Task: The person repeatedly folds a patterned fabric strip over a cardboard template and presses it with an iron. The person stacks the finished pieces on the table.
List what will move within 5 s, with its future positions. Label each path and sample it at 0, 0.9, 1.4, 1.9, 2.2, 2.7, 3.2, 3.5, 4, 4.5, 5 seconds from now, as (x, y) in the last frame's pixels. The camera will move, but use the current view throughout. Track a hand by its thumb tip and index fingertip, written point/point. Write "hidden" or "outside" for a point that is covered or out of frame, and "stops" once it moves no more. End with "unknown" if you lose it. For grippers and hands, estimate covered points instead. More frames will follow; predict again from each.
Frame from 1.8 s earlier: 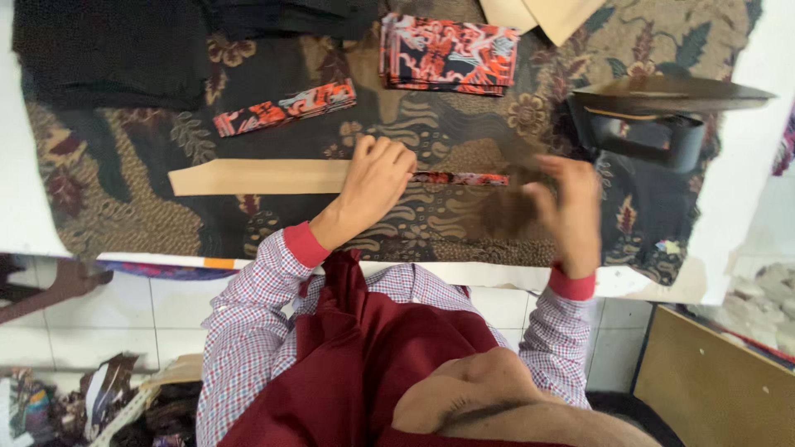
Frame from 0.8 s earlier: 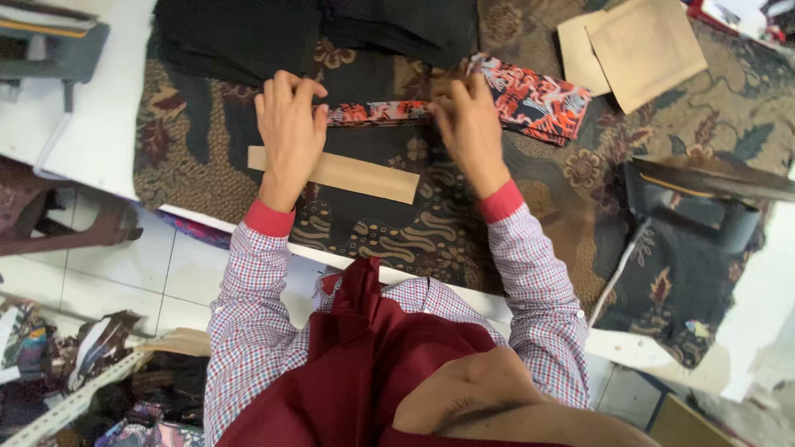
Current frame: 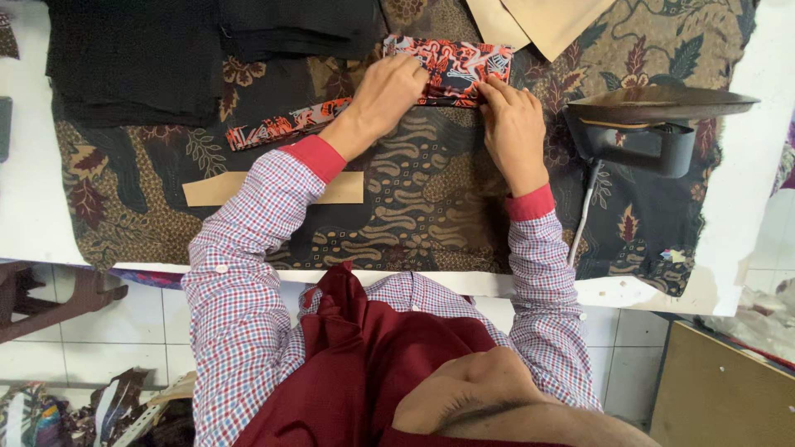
tan cardboard template strip: (273, 189) (273, 189) (287, 202) (415, 202) (422, 198) stops
orange and black patterned fabric strip: (448, 70) (439, 187) (446, 201) (442, 198) (442, 198) (442, 198) (447, 197) (446, 196) (448, 197) stops
left hand: (410, 86)/(413, 81) (396, 210)/(395, 192) (323, 200)/(321, 194) (384, 195)/(388, 183) (381, 187)/(375, 172) (382, 191)/(374, 176) (421, 232)/(429, 216) (427, 219)/(428, 215) (430, 217)/(424, 205) (429, 214)/(425, 200) (425, 207)/(452, 165)
right hand: (485, 106)/(481, 84) (481, 207)/(476, 194) (465, 230)/(472, 213) (495, 208)/(500, 199) (493, 203)/(517, 193) (490, 201)/(520, 195) (488, 211)/(481, 201) (473, 233)/(483, 212) (486, 220)/(491, 215) (486, 215)/(492, 211) (488, 214)/(492, 173)

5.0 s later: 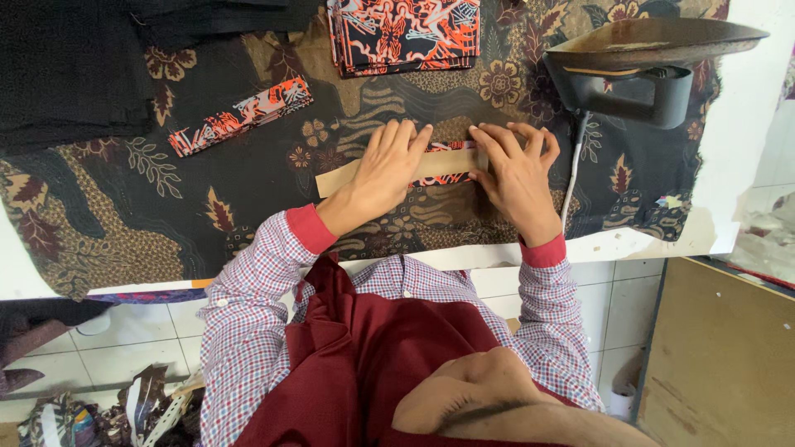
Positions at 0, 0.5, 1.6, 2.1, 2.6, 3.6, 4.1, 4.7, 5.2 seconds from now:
grey electric iron: (638, 67) (638, 67) (569, 124) (484, 165) (423, 145) (447, 188) (445, 179) (617, 97) (617, 97)
tan cardboard template strip: (402, 169) (401, 170) (403, 169) (398, 170) (385, 174) (389, 169) (374, 166) (394, 169) (289, 182)
orange and black patterned fabric strip: (435, 163) (439, 166) (438, 164) (431, 164) (419, 178) (421, 155) (421, 152) (424, 164) (428, 167)
left hand: (405, 176)/(428, 125) (421, 175)/(448, 145) (430, 174)/(447, 144) (423, 177)/(426, 154) (379, 195)/(375, 183) (363, 182)/(364, 179) (347, 186)/(339, 154) (337, 170)/(347, 158) (213, 193)/(224, 173)
right hand: (475, 174)/(474, 128) (474, 175)/(471, 147) (581, 146)/(597, 138) (492, 173)/(524, 157) (402, 160)/(436, 138) (431, 208)/(457, 193) (426, 192)/(443, 167) (550, 159)/(559, 157) (471, 177)/(480, 166)

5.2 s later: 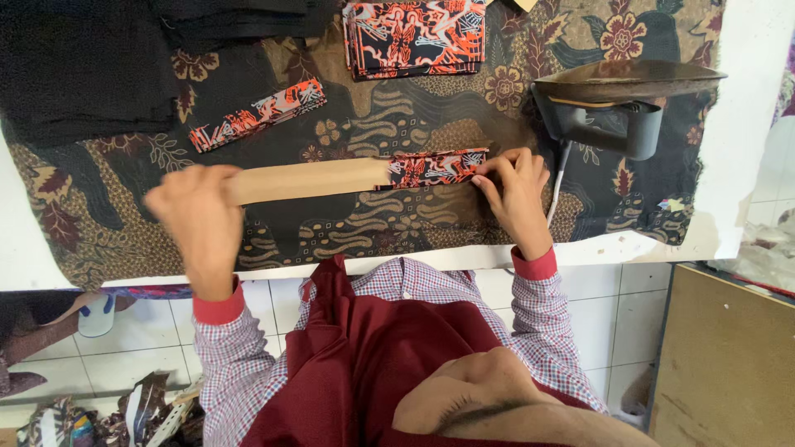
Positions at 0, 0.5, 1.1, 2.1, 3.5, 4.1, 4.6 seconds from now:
grey electric iron: (614, 103) (614, 103) (614, 103) (614, 103) (498, 164) (497, 163) (477, 164)
tan cardboard template strip: (298, 181) (252, 189) stops
orange and black patterned fabric strip: (432, 169) (429, 167) (436, 163) (439, 163) (419, 169) (416, 168) (407, 169)
left hand: (224, 191)/(235, 171) (403, 199)/(413, 184) (411, 183)/(415, 170) (422, 179)/(439, 162) (394, 174)/(387, 157) (375, 173)/(362, 172) (369, 170)/(356, 169)
right hand: (474, 180)/(483, 169) (470, 189)/(462, 177) (464, 177)/(468, 154) (476, 157)/(491, 160) (479, 189)/(510, 173) (479, 188)/(508, 170) (458, 189)/(488, 172)

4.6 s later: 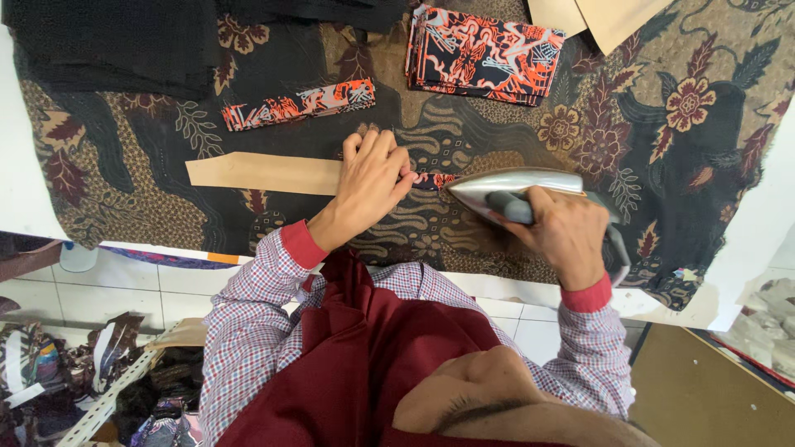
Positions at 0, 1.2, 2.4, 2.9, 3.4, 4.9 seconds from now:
grey electric iron: (522, 196) (603, 184) (695, 146) stops
tan cardboard template strip: (276, 173) (276, 173) (276, 173) (276, 173) (276, 173) (372, 204)
orange and black patterned fabric strip: (442, 181) (461, 175) (309, 84) (298, 93) stops
orange and black patterned fabric strip: (484, 55) (484, 55) (484, 55) (484, 55) (489, 54) (470, 196)
left hand: (413, 177)/(401, 173) (432, 181)/(429, 168) (231, 104)/(227, 103) (379, 110)/(376, 91) (448, 73)/(451, 68) (418, 213)/(418, 206)
right hand: (497, 216)/(531, 206) (607, 180)/(633, 174) (341, 77)/(354, 66) (477, 75)/(482, 63) (521, 96)/(526, 72) (465, 246)/(482, 218)

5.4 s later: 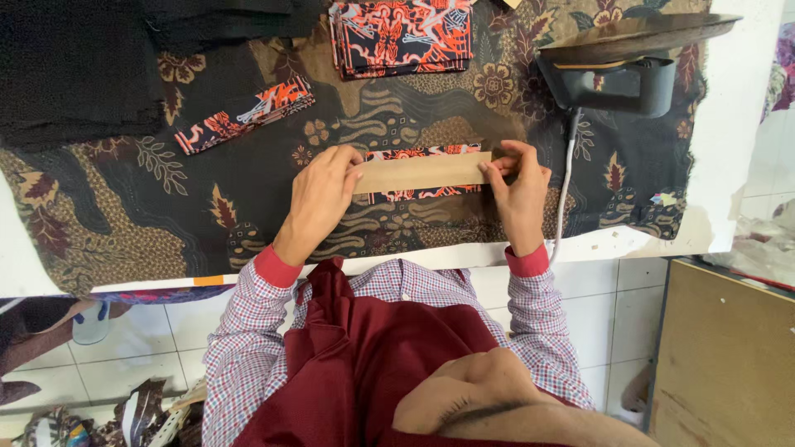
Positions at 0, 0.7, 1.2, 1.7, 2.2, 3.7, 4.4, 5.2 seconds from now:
grey electric iron: (621, 60) (621, 60) (621, 60) (621, 60) (621, 60) (621, 60) (628, 59) (466, 153)
orange and black patterned fabric strip: (425, 173) (425, 173) (428, 165) (426, 165) (427, 165) (444, 171) (437, 169) (418, 176)
left hand: (358, 171)/(357, 161) (372, 183)/(386, 169) (400, 196)/(401, 188) (400, 185)/(397, 174) (404, 192)/(407, 186) (441, 194)/(451, 159) (430, 184)/(446, 157) (398, 200)/(394, 189)
right hand: (485, 167)/(505, 146) (480, 164)/(488, 157) (454, 208)/(469, 180) (468, 183)/(473, 176) (469, 180)/(473, 171) (472, 183)/(476, 163) (620, 96)/(641, 82) (445, 167)/(477, 157)

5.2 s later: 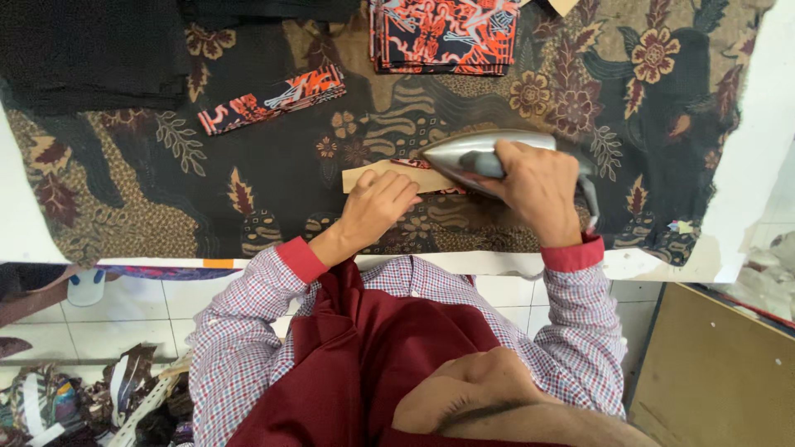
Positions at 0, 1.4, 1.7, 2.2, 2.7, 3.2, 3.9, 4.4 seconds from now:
grey electric iron: (497, 161) (450, 193) (475, 190) (642, 125) stops
tan cardboard template strip: (425, 179) (401, 171) (407, 170) (428, 176) (389, 176) (240, 174) stops
left hand: (417, 200)/(415, 188) (370, 178)/(381, 170) (373, 185)/(378, 158) (376, 180)/(384, 159) (332, 169)/(345, 161) (360, 193)/(363, 186) (418, 195)/(425, 177) (412, 173)/(423, 159)
right hand: (470, 172)/(505, 165) (425, 213)/(452, 202) (448, 207)/(477, 195) (611, 162)/(641, 153) (486, 192)/(494, 188) (481, 204)/(475, 194) (461, 200)/(475, 171) (484, 173)/(492, 169)

